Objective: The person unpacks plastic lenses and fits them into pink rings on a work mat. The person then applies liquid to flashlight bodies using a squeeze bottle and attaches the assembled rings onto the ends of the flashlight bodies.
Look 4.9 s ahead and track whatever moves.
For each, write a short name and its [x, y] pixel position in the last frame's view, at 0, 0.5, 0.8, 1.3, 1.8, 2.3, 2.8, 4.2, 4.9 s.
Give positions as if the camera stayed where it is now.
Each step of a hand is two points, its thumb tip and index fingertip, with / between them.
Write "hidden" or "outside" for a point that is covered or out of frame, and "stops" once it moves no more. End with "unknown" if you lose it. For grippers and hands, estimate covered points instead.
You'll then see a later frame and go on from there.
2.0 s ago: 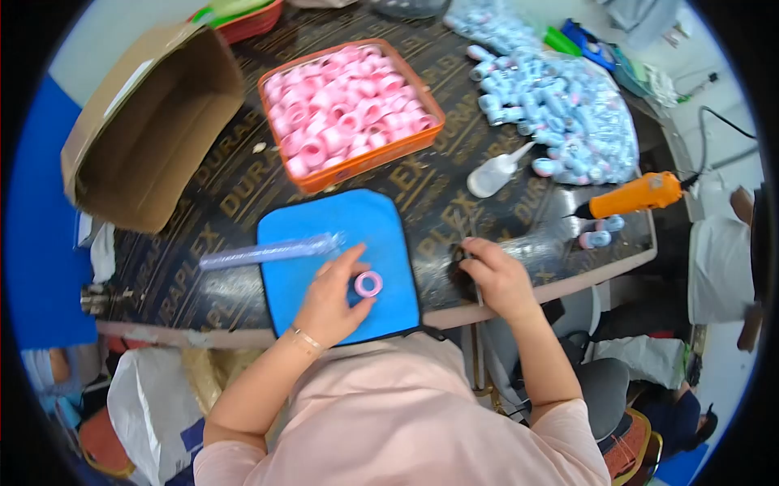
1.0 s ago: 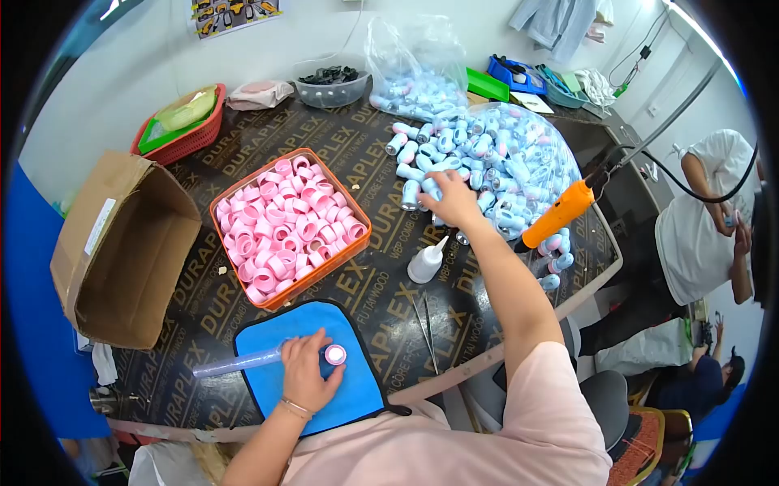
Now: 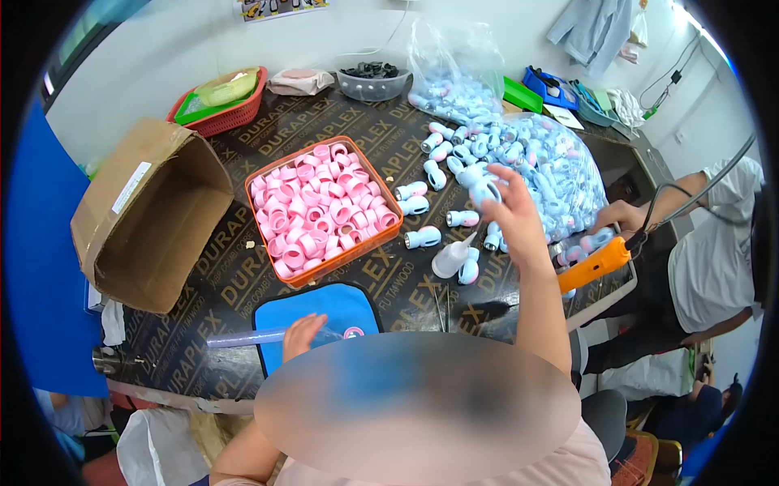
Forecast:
orange tray of pink rings: [323, 208] [323, 208] [323, 208] [323, 208] [323, 208] [323, 208] [325, 211] [282, 228] [282, 228]
white squeeze bottle: [452, 258] [452, 258] [453, 255] [428, 267] [438, 244] stops
blue and pink flashlight body: [478, 185] [349, 354] [340, 363] [339, 370] [381, 302] [391, 294] stops
blue and pink flashlight body: hidden hidden hidden hidden hidden hidden hidden [620, 283] [477, 310]
left hand: [345, 362]/[324, 319] [352, 366]/[351, 338] [340, 369]/[343, 349] [347, 378]/[341, 356] [375, 311]/[383, 294] [387, 306]/[398, 286] [358, 304]/[367, 276] [299, 277]/[300, 258] [329, 230]/[331, 209]
right hand: [482, 203]/[485, 168] [417, 322]/[430, 298] [440, 269]/[467, 243] [419, 285]/[439, 258] [426, 263]/[450, 238] [476, 336]/[486, 326] [568, 309]/[570, 315] [625, 263]/[621, 256] [449, 303]/[451, 285]

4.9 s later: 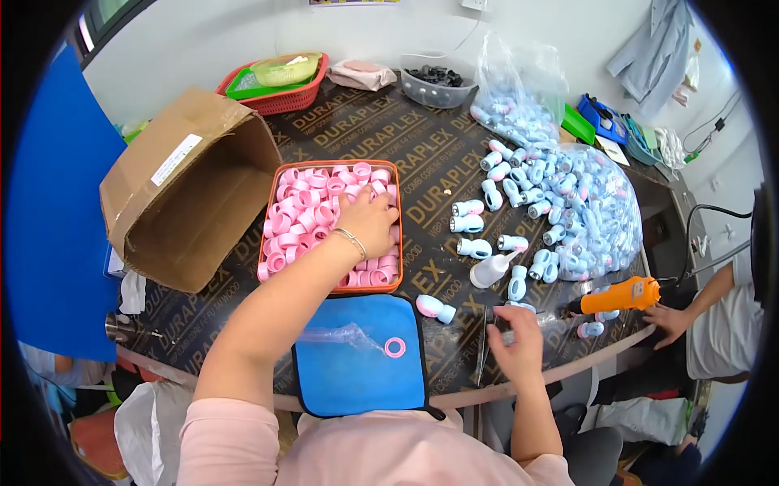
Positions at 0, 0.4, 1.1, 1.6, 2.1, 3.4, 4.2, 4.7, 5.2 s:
plastic-wrapped stack of lenses: [314, 335] [314, 335] [314, 335] [314, 335] [314, 335] [292, 338] stops
blue and pink flashlight body: [514, 337] [518, 310] stops
pink plastic ring: hidden hidden hidden hidden [343, 381] [363, 382] stops
left hand: [384, 237]/[388, 215] [385, 240]/[389, 214] [373, 215]/[378, 199] [380, 388]/[371, 366] [337, 402]/[335, 367] [352, 346]/[360, 337] [330, 346]/[332, 326] [336, 342]/[336, 325] [336, 331]/[335, 321]
right hand: [494, 329]/[499, 312] [427, 351]/[426, 335] [393, 365]/[391, 335] [405, 368]/[398, 336] [393, 388]/[384, 365] [435, 364]/[443, 343] [359, 343]/[356, 328] [369, 347]/[368, 330] [344, 332]/[355, 327]

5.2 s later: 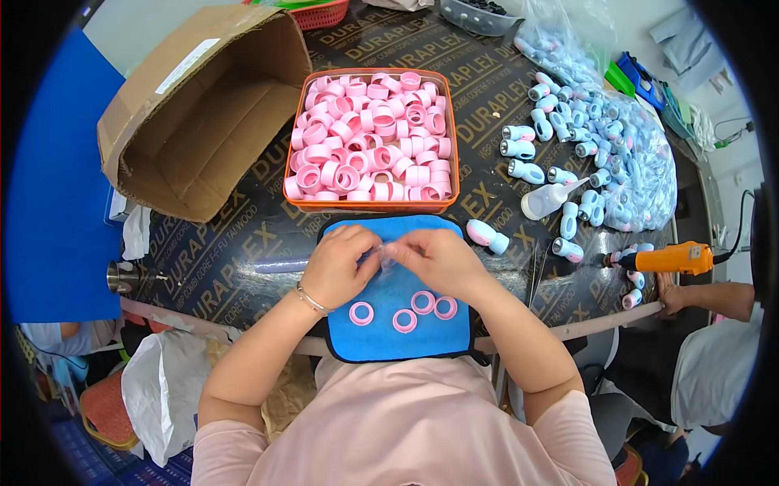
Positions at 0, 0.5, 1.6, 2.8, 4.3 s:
plastic-wrapped stack of lenses: [316, 262] [316, 262] [320, 265] [327, 265] [333, 262]
clear plastic lens: hidden hidden hidden [405, 259] [413, 317]
left hand: [375, 258]/[375, 246] [371, 235]/[368, 228] [367, 273]/[368, 257] [378, 271]/[379, 252] [405, 333]/[416, 301]
right hand: [388, 257]/[398, 253] [387, 267]/[389, 245] [402, 272]/[394, 256] [411, 275]/[410, 252] [423, 327]/[417, 304]

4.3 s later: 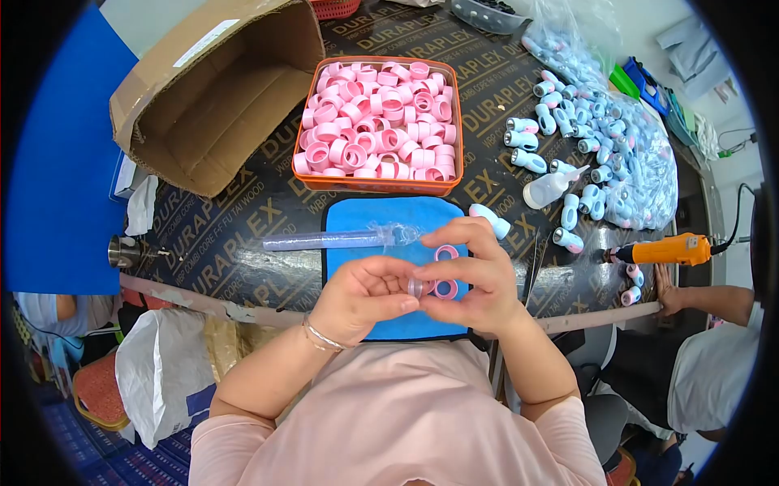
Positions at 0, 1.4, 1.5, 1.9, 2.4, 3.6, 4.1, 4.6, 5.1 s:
clear plastic lens: [415, 288] [387, 287] [385, 287] [394, 286] [412, 290] [403, 291] [367, 279] [348, 276] [350, 277]
left hand: [406, 303]/[419, 272] [381, 303]/[391, 272] [380, 304]/[388, 272] [387, 302]/[398, 270] [401, 299]/[420, 277] [397, 302]/[414, 281] [365, 289]/[374, 267] [348, 289]/[356, 262] [350, 290]/[358, 263]
right hand: [424, 300]/[420, 273] [458, 304]/[453, 284] [456, 302]/[452, 283] [456, 299]/[451, 272] [421, 307]/[418, 277] [411, 308]/[400, 276] [421, 313]/[415, 284] [413, 319]/[403, 288] [412, 309]/[406, 290]

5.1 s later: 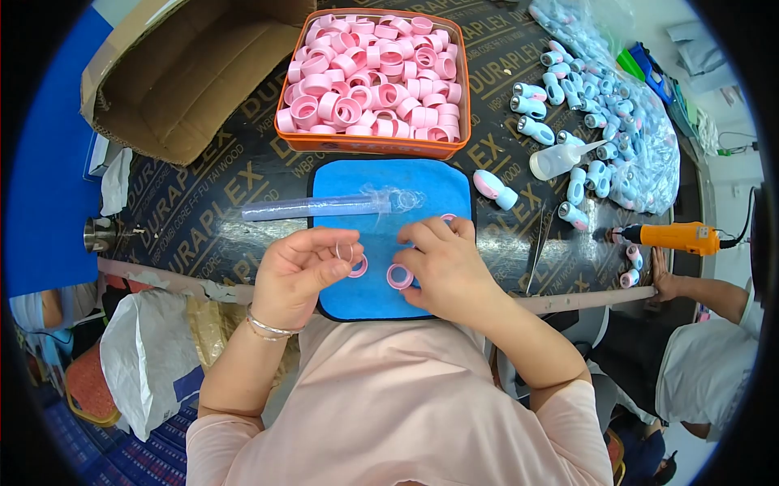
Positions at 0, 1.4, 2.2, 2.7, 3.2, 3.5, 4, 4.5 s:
clear plastic lens: [343, 252] [354, 257] [349, 258] [354, 260] [359, 262] stops
left hand: [343, 267]/[352, 234] [356, 278]/[361, 242] [350, 278]/[356, 241] unknown
right hand: [411, 285]/[404, 264] [414, 290]/[401, 258] [429, 285]/[422, 243] [431, 269]/[429, 245] [430, 271]/[426, 240] [430, 272]/[427, 241] [426, 271]/[426, 241] [424, 264]/[426, 237]

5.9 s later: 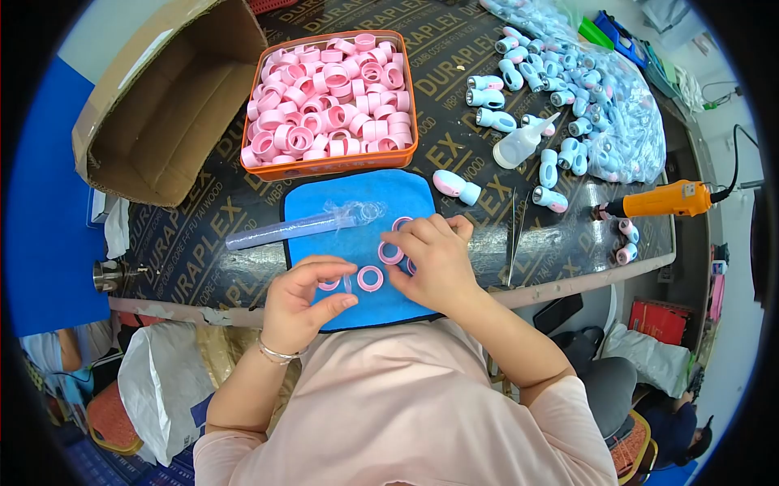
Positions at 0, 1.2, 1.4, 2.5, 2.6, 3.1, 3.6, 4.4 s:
metal tweezers: [514, 231] [514, 231] [514, 231] [514, 231] [514, 231] [514, 231] [514, 231] [511, 250]
clear plastic lens: [347, 283] [375, 291] [377, 293] [377, 288] [377, 287] hidden hidden hidden
left hand: [354, 304]/[350, 270] [357, 304]/[383, 274] [361, 304]/[388, 274] [379, 305]/[371, 277] [377, 303]/[366, 278] [318, 293]/[318, 275] [318, 292]/[322, 274] [332, 294]/[328, 271]
right hand: [394, 265]/[386, 240] [388, 308]/[377, 275] [390, 309]/[379, 276] [388, 301]/[376, 275] [389, 299]/[374, 274] [415, 279]/[415, 248] [412, 280]/[410, 249] [534, 247]/[519, 231]

